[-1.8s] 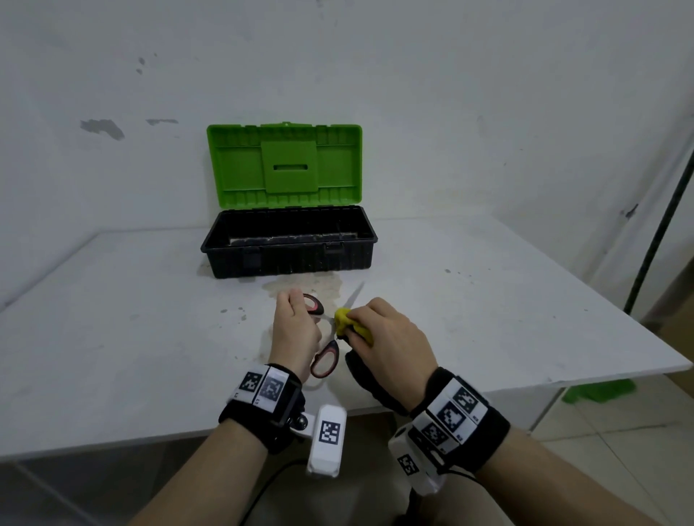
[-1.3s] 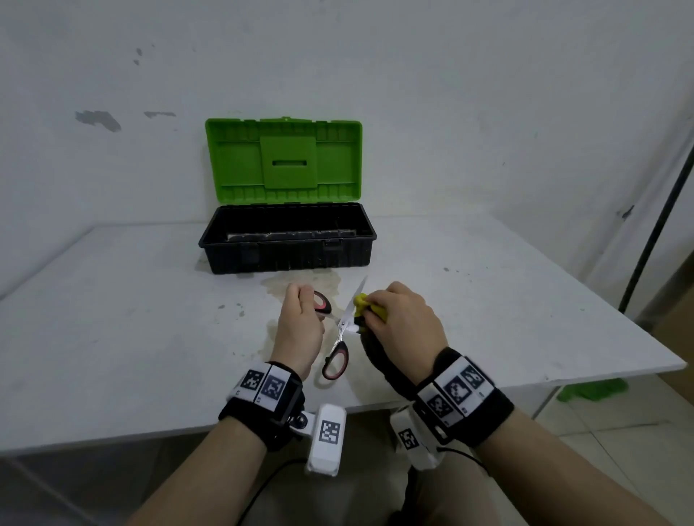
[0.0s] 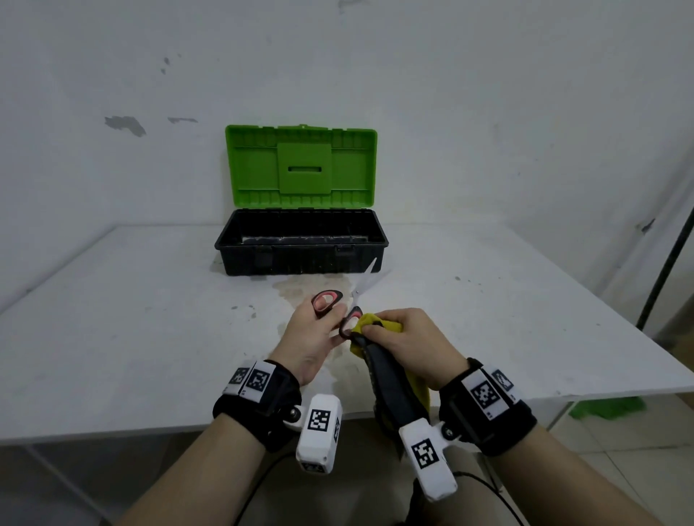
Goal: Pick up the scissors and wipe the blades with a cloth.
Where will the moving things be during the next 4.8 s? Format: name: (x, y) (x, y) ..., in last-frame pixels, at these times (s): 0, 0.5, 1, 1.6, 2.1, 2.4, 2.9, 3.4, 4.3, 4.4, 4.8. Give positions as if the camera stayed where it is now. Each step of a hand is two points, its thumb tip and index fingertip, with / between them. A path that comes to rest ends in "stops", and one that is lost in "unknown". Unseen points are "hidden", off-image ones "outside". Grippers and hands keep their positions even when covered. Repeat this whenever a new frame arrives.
red and black handled scissors: (349, 300) (351, 306) (338, 298) (342, 288) (342, 301) (345, 305) (347, 314) (347, 314) (337, 311) (337, 310) (348, 320)
yellow and black cloth: (390, 371) (401, 369) (384, 342) (373, 337) (373, 339) (369, 335) (381, 342) (420, 319) (360, 353) (354, 352) (372, 353)
left hand: (346, 305)/(342, 303) (330, 296)/(331, 298) (305, 267)/(311, 286) (337, 283)/(341, 290) (336, 283)/(338, 303) (333, 278)/(344, 306) (333, 285)/(343, 306) (329, 287)/(339, 308) (329, 292)/(347, 311) (330, 291)/(348, 315) (338, 289)/(351, 305)
right hand: (364, 325)/(360, 330) (377, 327)/(373, 326) (374, 312)/(376, 304) (362, 313)/(365, 303) (362, 312)/(365, 302) (357, 309)/(359, 305) (371, 305)/(376, 304) (419, 280)/(419, 286) (350, 314)/(356, 322) (347, 315)/(358, 327) (364, 308)/(369, 320)

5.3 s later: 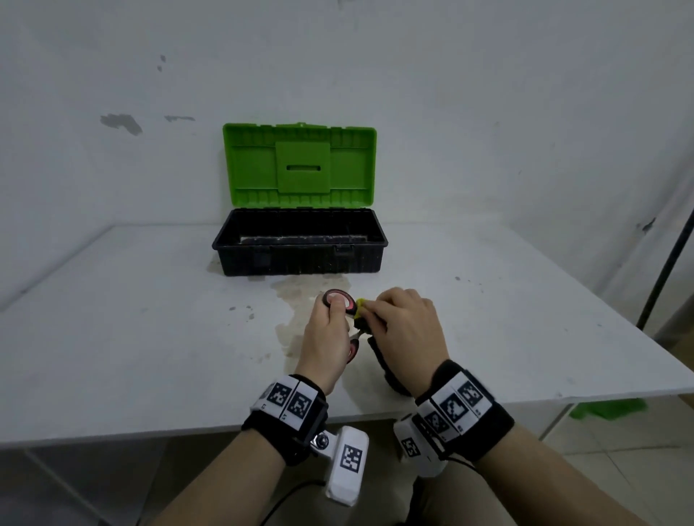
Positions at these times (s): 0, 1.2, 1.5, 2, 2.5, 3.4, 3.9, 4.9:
red and black handled scissors: (348, 318) (353, 326) (352, 324) (336, 310) (338, 316) (326, 300) (331, 305) (344, 317)
yellow and black cloth: (375, 345) (383, 338) (377, 349) (373, 359) (371, 349) (391, 332) (398, 333) (397, 352)
left hand: (336, 293)/(350, 306) (330, 294)/(344, 308) (330, 291)/(345, 309) (304, 284)/(321, 298) (311, 285)/(330, 298) (335, 302)/(335, 311) (324, 302)/(343, 326) (351, 322)/(348, 329)
right hand: (364, 311)/(364, 311) (383, 300)/(379, 308) (373, 313)/(371, 319) (368, 330)/(369, 331) (366, 308)/(363, 313) (389, 288)/(384, 284) (398, 283)/(394, 278) (396, 306)/(394, 306)

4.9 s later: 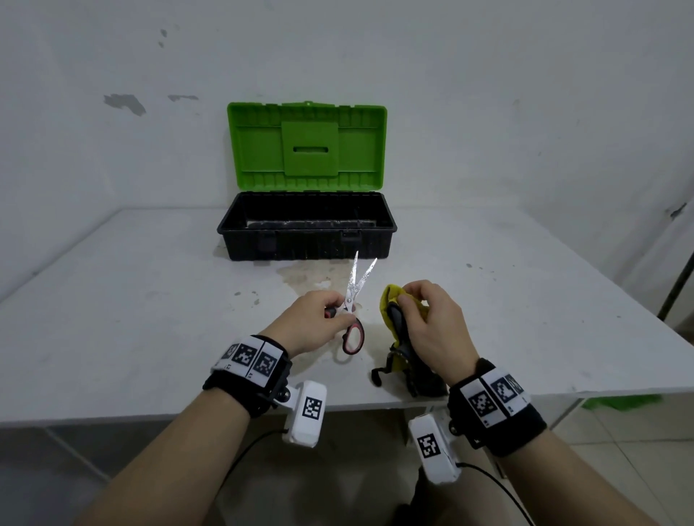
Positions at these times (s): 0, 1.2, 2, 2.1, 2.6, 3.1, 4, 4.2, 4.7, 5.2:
red and black handled scissors: (349, 305) (366, 318) (369, 317) (370, 318) (370, 319) (367, 314) (359, 308) (362, 306) (353, 304) (355, 318)
yellow and black cloth: (403, 342) (413, 331) (395, 341) (394, 342) (392, 350) (405, 335) (405, 338) (406, 337) (397, 340) (393, 346)
left hand: (356, 310)/(353, 317) (366, 314)/(360, 333) (369, 305)/(366, 323) (370, 305)/(366, 321) (368, 305)/(367, 322) (366, 308)/(361, 327) (354, 322)/(357, 316) (355, 314)/(350, 305) (349, 282)/(351, 284) (362, 304)/(362, 307)
right hand: (403, 294)/(401, 294) (406, 287)/(405, 291) (384, 301)/(383, 300) (380, 301)/(379, 300) (378, 308)/(377, 308) (396, 291)/(396, 294) (398, 293)/(397, 294) (402, 292)/(400, 291) (386, 298)/(385, 299) (380, 305)/(378, 305)

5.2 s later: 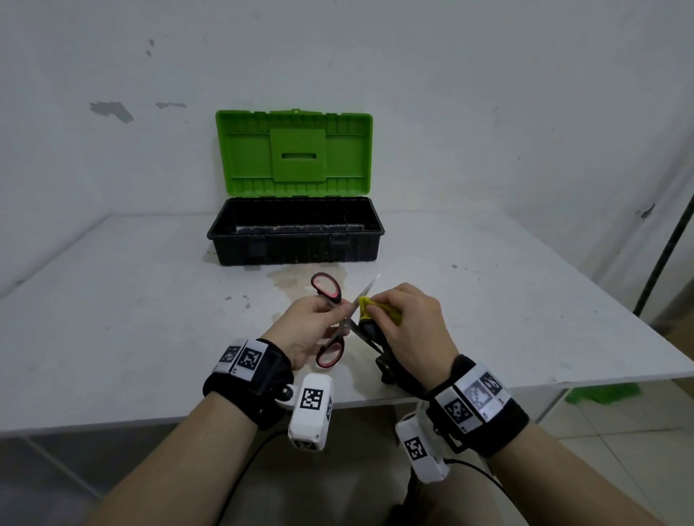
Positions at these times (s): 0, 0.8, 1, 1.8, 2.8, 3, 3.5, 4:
red and black handled scissors: (346, 318) (350, 311) (354, 312) (357, 308) (354, 310) (356, 311) (352, 324) (349, 325)
yellow and black cloth: (383, 344) (380, 341) (404, 325) (386, 340) (411, 311) (389, 344) (387, 341) (380, 344)
left hand: (352, 304)/(352, 307) (357, 313)/(357, 305) (356, 314)/(355, 309) (364, 307)/(362, 304) (353, 308)/(356, 306) (362, 312)/(366, 308) (348, 291)/(357, 310) (334, 296)/(341, 305)
right hand: (369, 304)/(368, 304) (364, 306)/(364, 310) (393, 278)/(393, 286) (371, 304)/(372, 308) (403, 276)/(403, 280) (370, 305)/(371, 310) (372, 303)/(373, 307) (366, 305)/(368, 310)

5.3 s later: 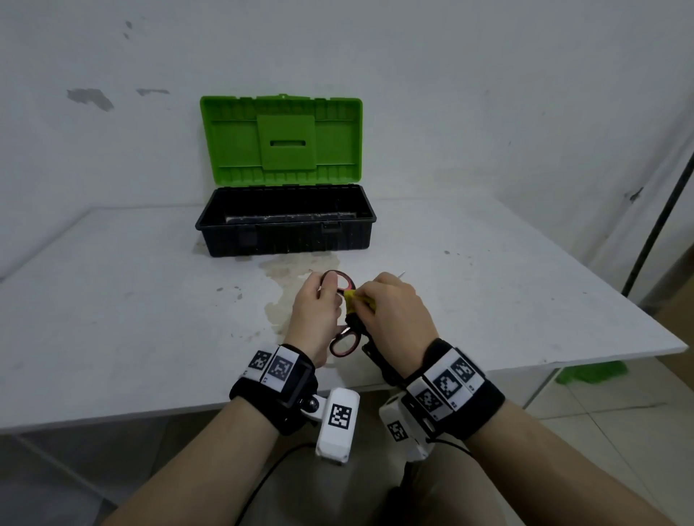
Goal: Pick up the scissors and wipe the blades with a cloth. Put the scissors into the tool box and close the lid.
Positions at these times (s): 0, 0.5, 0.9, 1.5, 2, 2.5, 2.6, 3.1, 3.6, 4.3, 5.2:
red and black handled scissors: (346, 307) (355, 298) (350, 303) (344, 256) (360, 254) (364, 245) (361, 248) (354, 262) (362, 248) (303, 191) hidden
yellow and black cloth: (364, 334) (372, 345) (371, 334) (448, 291) (447, 316) (460, 285) stops
left hand: (329, 273)/(341, 284) (319, 267)/(334, 274) (326, 269)/(341, 277) (307, 233)/(322, 243) (323, 235)/(340, 245) (326, 244)/(333, 246) (329, 252)/(324, 250) (336, 292)/(334, 291) (347, 273)/(342, 274) (227, 207)/(232, 210) (203, 219)/(206, 217)
right hand: (356, 293)/(360, 304) (362, 309)/(365, 320) (360, 295)/(366, 307) (443, 254)/(446, 260) (428, 261)/(434, 268) (370, 271)/(370, 282) (374, 272)/(373, 283) (360, 279)/(361, 288) (355, 266)/(367, 268) (302, 200)/(317, 218) (227, 221)/(236, 218)

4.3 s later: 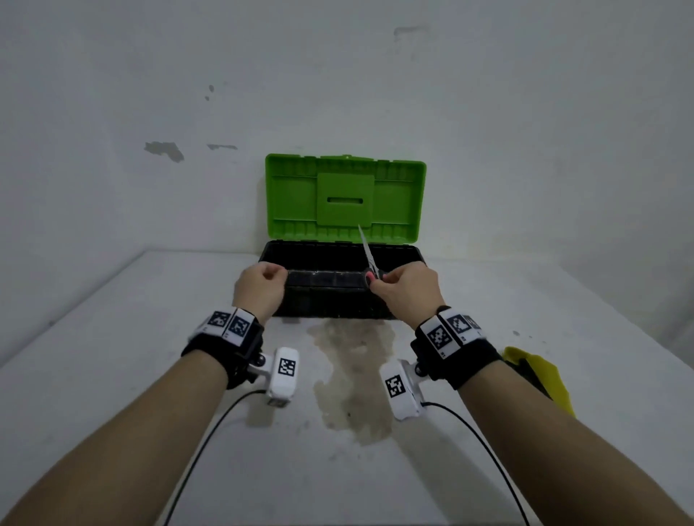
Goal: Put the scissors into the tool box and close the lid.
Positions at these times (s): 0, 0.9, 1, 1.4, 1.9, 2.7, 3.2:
green toolbox lid: (345, 200) (345, 200) (345, 200) (345, 200) (345, 200) (343, 200) (347, 237)
left hand: (286, 271)/(289, 273) (255, 275)/(258, 271) (255, 274)/(258, 271) (255, 273)/(257, 271) (279, 215)/(265, 215) (259, 154)/(262, 168) (259, 236)/(251, 231)
right hand: (369, 273)/(383, 294) (280, 281)/(288, 277) (289, 276)/(301, 270) (300, 279)/(305, 275) (373, 225)/(380, 242) (424, 160)/(425, 187) (430, 240)/(433, 239)

